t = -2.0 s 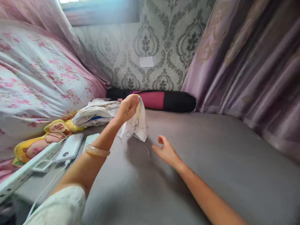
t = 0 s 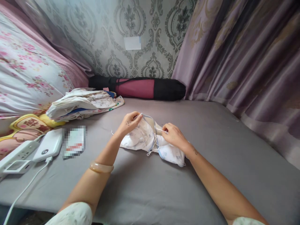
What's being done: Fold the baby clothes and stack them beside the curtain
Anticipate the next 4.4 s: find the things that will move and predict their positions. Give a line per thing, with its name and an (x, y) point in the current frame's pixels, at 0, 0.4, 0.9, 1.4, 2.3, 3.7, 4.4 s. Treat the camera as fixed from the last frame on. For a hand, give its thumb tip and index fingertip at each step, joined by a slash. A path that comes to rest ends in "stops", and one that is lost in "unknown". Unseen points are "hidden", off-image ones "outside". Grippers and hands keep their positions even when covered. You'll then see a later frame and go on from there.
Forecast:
white baby shirt with blue trim: (153, 140) (155, 139) (156, 137) (161, 125) (164, 120) (162, 118) (159, 157)
left hand: (144, 115)/(141, 121) (145, 117)/(141, 119) (144, 116)/(143, 120) (141, 90)/(137, 93) (147, 91)/(148, 94) (150, 92)/(148, 93) (149, 121)/(143, 126)
right hand: (164, 132)/(163, 133) (171, 124)/(167, 124) (173, 118)/(171, 121) (188, 98)/(186, 101) (193, 98)/(184, 101) (189, 94)/(185, 98) (172, 124)/(175, 128)

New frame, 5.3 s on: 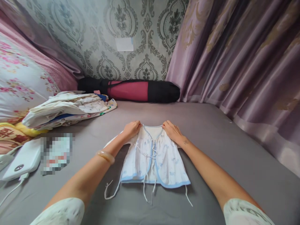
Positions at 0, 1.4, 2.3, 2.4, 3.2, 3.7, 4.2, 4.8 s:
white baby shirt with blue trim: (153, 155) (153, 136) stops
right hand: (162, 126)/(163, 127) (185, 126)/(184, 128) (191, 127)/(186, 126) (192, 128)/(188, 128) (191, 129)/(191, 129) (192, 126)/(191, 123) (190, 124)/(187, 121) (168, 125)/(168, 120)

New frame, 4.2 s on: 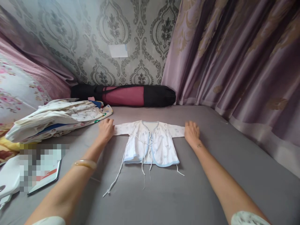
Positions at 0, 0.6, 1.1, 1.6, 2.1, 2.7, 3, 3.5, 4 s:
left hand: (114, 125)/(115, 121) (131, 130)/(131, 124) (142, 129)/(140, 123) (146, 141)/(146, 138) (144, 154)/(144, 154) (143, 154)/(143, 155) (146, 151)/(147, 152) (151, 155)/(155, 158) (135, 149)/(136, 147)
right hand: (187, 127)/(184, 124) (166, 129)/(166, 124) (154, 128)/(158, 122) (156, 128)/(154, 127) (151, 148)/(152, 140) (153, 147)/(151, 145) (154, 140)/(152, 137) (151, 140)/(149, 136) (150, 141)/(149, 139)

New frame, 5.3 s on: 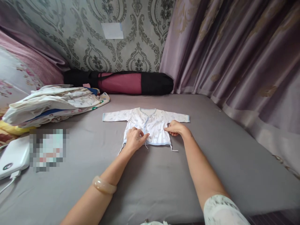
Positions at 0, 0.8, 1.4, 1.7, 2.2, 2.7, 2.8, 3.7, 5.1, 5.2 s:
left hand: (148, 134)/(144, 137) (144, 135)/(142, 138) (144, 136)/(140, 129) (145, 136)/(139, 128) (145, 136)/(139, 128) (144, 136)/(138, 128) (145, 136)/(138, 128) (144, 135)/(142, 135) (147, 138)/(149, 130) (148, 138)/(148, 130)
right hand: (165, 130)/(169, 133) (170, 130)/(167, 125) (144, 113)/(145, 114) (144, 117)/(145, 117) (147, 114)/(145, 112) (147, 111)/(146, 112) (145, 110)/(143, 111) (151, 113)/(148, 115) (151, 118)/(151, 113) (152, 116)/(154, 111)

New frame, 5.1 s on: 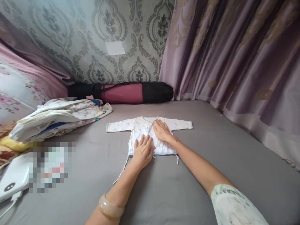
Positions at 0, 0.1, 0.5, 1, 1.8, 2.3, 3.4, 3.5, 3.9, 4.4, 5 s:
left hand: (153, 147)/(153, 139) (153, 148)/(153, 139) (153, 149)/(152, 140) (148, 149)/(150, 139) (129, 142)/(127, 146) (125, 163)/(124, 162) (131, 142)/(128, 143) (133, 145)/(128, 144) (133, 148)/(127, 147) (143, 149)/(143, 144) (139, 146)/(143, 139)
right hand: (154, 127)/(154, 121) (155, 124)/(157, 119) (154, 124)/(156, 119) (150, 140)/(152, 131) (162, 139)/(162, 131) (163, 139)/(165, 131) (162, 140)/(163, 131) (160, 142)/(162, 132) unknown

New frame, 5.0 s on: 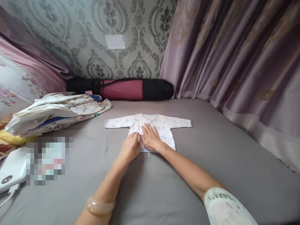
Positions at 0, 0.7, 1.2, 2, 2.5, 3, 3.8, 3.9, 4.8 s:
left hand: (138, 142)/(142, 136) (150, 147)/(153, 141) (150, 146)/(153, 141) (168, 125)/(166, 120) (170, 127)/(166, 118) (164, 123)/(163, 115) (140, 127)/(141, 122) (139, 126)/(141, 123) (137, 128)/(139, 129)
right hand: (140, 134)/(142, 126) (155, 130)/(156, 123) (186, 121)/(190, 120) (189, 117)/(187, 118) (187, 110)/(187, 110) (171, 109)/(170, 110) (169, 113)/(166, 111) (161, 119)/(162, 116) (145, 123)/(146, 118)

